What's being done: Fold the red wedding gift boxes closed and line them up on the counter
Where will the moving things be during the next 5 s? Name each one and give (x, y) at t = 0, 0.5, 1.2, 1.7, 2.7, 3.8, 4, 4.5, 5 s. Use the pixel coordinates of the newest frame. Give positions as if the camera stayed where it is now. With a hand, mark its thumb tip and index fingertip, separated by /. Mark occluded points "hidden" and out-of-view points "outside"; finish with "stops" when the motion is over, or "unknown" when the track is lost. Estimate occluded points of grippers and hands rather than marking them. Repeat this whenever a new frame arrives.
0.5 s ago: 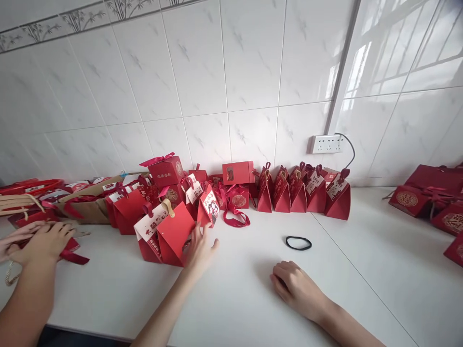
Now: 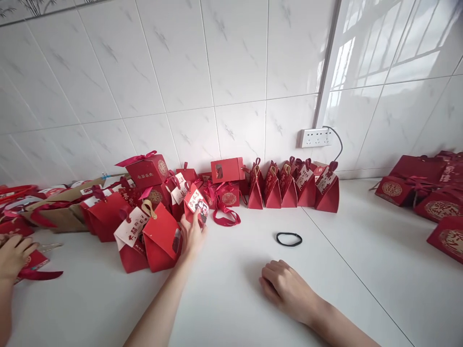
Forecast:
red gift box with cartoon wedding couple: (196, 205) (261, 237) (272, 252) (274, 255) (275, 257) stops
left hand: (202, 224)/(197, 209) (242, 253)/(243, 245) (261, 228)/(272, 228) (261, 229)/(278, 227) (266, 232)/(277, 231) stops
right hand: (264, 276)/(274, 290) (275, 221)/(280, 206) (275, 233)/(273, 229) (274, 235)/(278, 230) (275, 235)/(275, 231) (275, 232)/(275, 231) (274, 235)/(274, 232) stops

